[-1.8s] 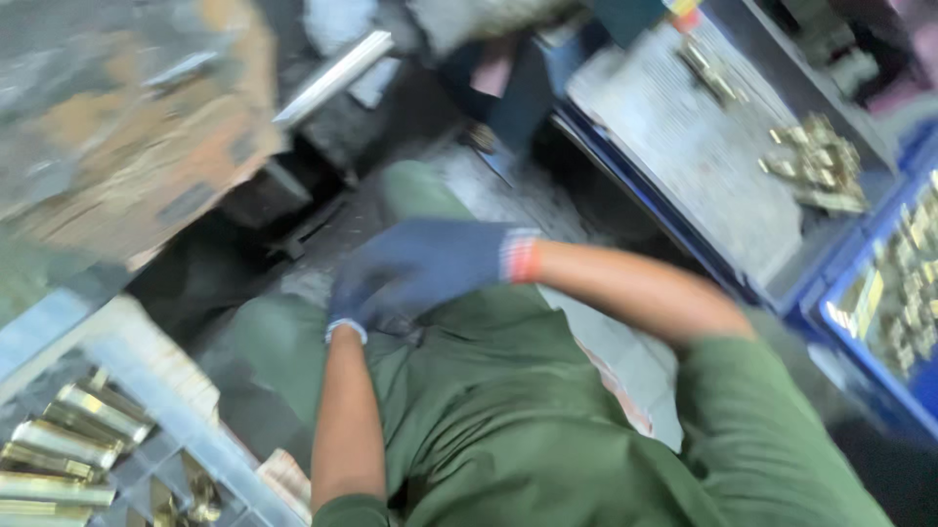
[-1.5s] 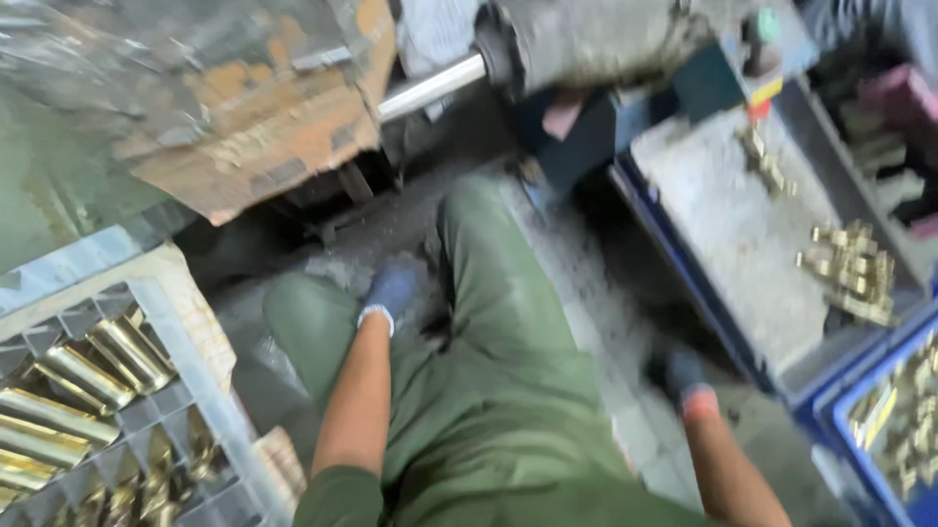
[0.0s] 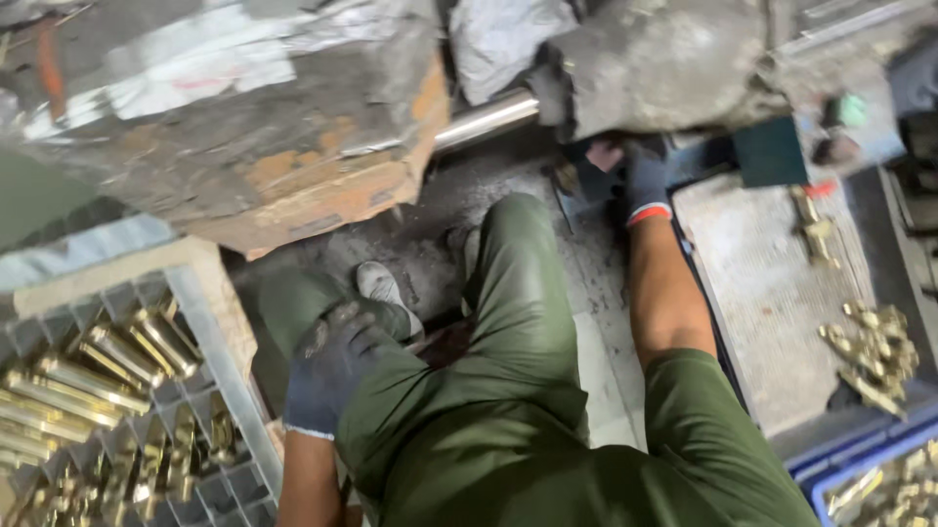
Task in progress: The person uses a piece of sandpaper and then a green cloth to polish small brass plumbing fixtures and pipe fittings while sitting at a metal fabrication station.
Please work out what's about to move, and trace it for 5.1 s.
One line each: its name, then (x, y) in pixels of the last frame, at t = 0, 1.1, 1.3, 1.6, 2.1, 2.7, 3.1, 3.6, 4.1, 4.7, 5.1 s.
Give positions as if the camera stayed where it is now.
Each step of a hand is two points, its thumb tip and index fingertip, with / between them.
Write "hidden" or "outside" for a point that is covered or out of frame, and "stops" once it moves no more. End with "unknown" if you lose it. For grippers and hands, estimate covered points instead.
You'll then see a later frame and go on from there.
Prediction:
pink sandpaper strip: (604, 154) (391, 331) (362, 282) (361, 283) (369, 269) (376, 256) (372, 257) (372, 256) (369, 263) (376, 248) (371, 235)
left hand: (321, 319)/(360, 302) (328, 321)/(344, 306) (293, 284)/(310, 272) (291, 280)/(305, 269) (297, 269)/(310, 256) (306, 260)/(309, 242) (293, 258)/(306, 244) (296, 264)/(302, 248) (286, 258)/(301, 246) (292, 247)/(314, 240) (296, 252)/(300, 229)
right hand: (623, 133)/(617, 143) (372, 333)/(353, 313) (333, 272)/(324, 258) (312, 274)/(305, 270) (325, 259)/(324, 258) (324, 254)/(318, 255) (318, 248)/(317, 253) (320, 251)/(319, 248) (311, 259)/(307, 261) (307, 248)/(302, 249) (300, 256)/(292, 245)

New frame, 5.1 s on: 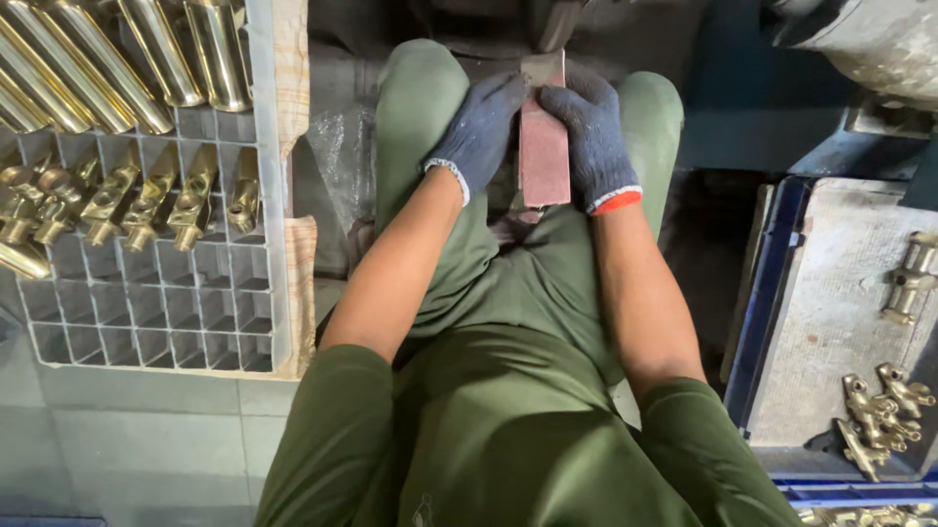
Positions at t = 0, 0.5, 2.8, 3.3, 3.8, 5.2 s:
pink sandpaper strip: (544, 136) (544, 142) hidden (823, 127) stops
left hand: (512, 101)/(520, 83) (532, 85)/(539, 88) (565, 179)/(557, 177) (571, 177)/(561, 169) (579, 183)/(570, 173) (549, 171)/(555, 167)

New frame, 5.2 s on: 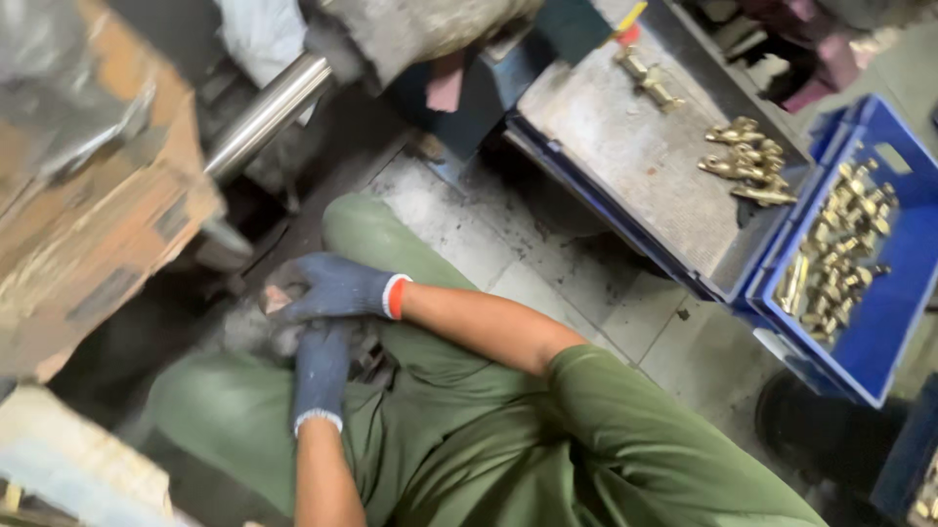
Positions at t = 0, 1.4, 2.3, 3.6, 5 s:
brown polishing compound block: (276, 299) (376, 146) hidden hidden hidden
green polishing compound block: hidden hidden outside (265, 274) hidden
left hand: (342, 321)/(344, 310) (350, 311)/(357, 316) (376, 311)/(380, 312) (358, 304)/(361, 300) (381, 286)/(387, 293)
right hand: (278, 321)/(272, 288) (392, 167)/(396, 137) outside (270, 285)/(287, 280) unknown

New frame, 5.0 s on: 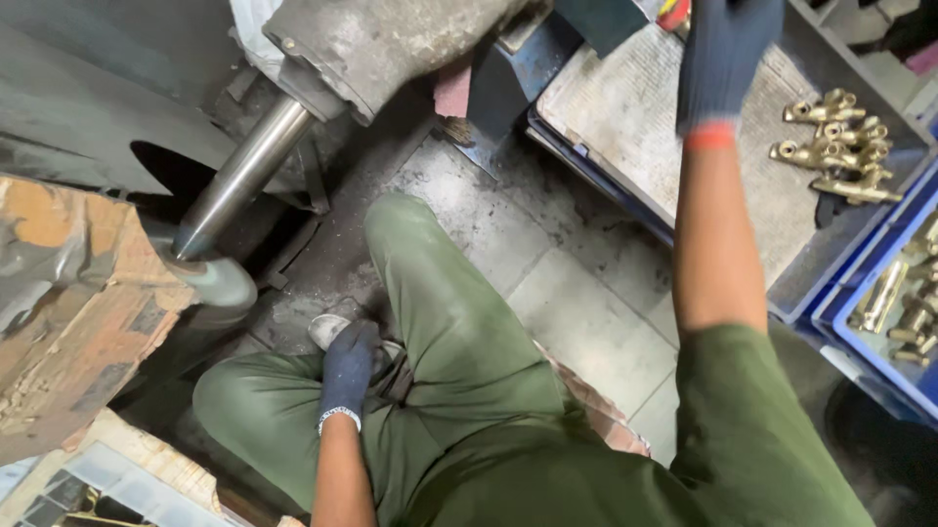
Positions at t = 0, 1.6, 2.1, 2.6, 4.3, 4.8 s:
white woven sack: (255, 35) (255, 35) (255, 35) (262, 17) hidden hidden
left hand: (371, 328)/(379, 334) (353, 322)/(351, 320) (361, 186)/(359, 178) (260, 59)/(257, 61) unknown

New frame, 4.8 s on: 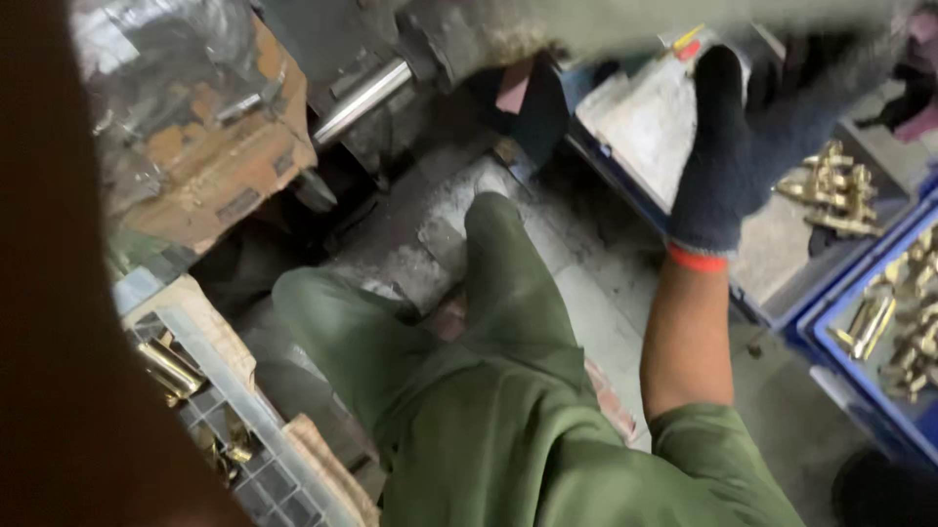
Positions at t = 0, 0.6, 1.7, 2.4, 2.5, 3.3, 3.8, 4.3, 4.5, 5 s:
white woven sack: hidden (665, 269) (597, 292) (587, 260) (584, 262) (577, 250) (596, 286) (595, 281) (582, 280) (555, 296)
right hand: (703, 91)/(843, 61) (644, 356)/(668, 341) (661, 267)/(664, 243) (621, 279)/(624, 258) (600, 294)/(592, 281) (533, 273)/(533, 272) (522, 260)/(524, 260) (518, 260)/(519, 259) (517, 265)/(518, 263) (526, 326)/(526, 320)

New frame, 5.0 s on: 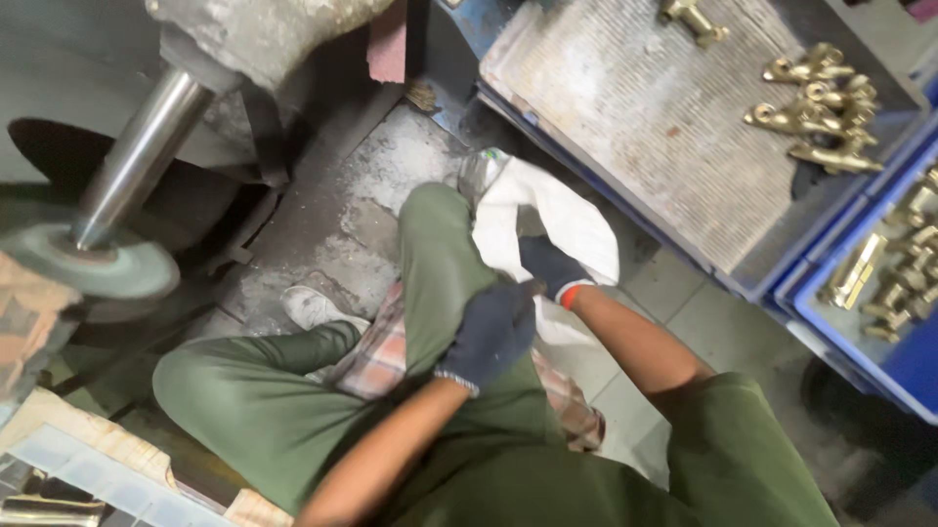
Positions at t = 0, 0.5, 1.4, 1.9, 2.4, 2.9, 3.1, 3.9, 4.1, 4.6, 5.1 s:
white woven sack: (545, 234) (542, 215) (566, 250) stops
small knotted green bag: hidden (613, 262) (672, 124) (673, 127) (679, 130) (683, 135) (686, 148) (702, 157) (700, 154) (687, 156) (687, 143)
left hand: (531, 300)/(542, 281) (529, 283)/(535, 266) (568, 296)/(564, 264) (668, 136)/(697, 95) (684, 137)/(715, 117) (688, 142)/(716, 107) (708, 150)/(743, 119) (702, 137)/(722, 119) (701, 137)/(721, 117) (678, 134)/(698, 108) (693, 145)/(694, 107)
right hand: (521, 258)/(520, 248) (641, 287)/(644, 255) (703, 163)/(697, 168) (675, 163)/(719, 122) (686, 180)/(717, 147) (717, 171)/(726, 144) (721, 187)/(722, 167) (754, 178)/(783, 162) (716, 180)/(768, 158) (741, 167)/(788, 131) (715, 166)/(761, 137)

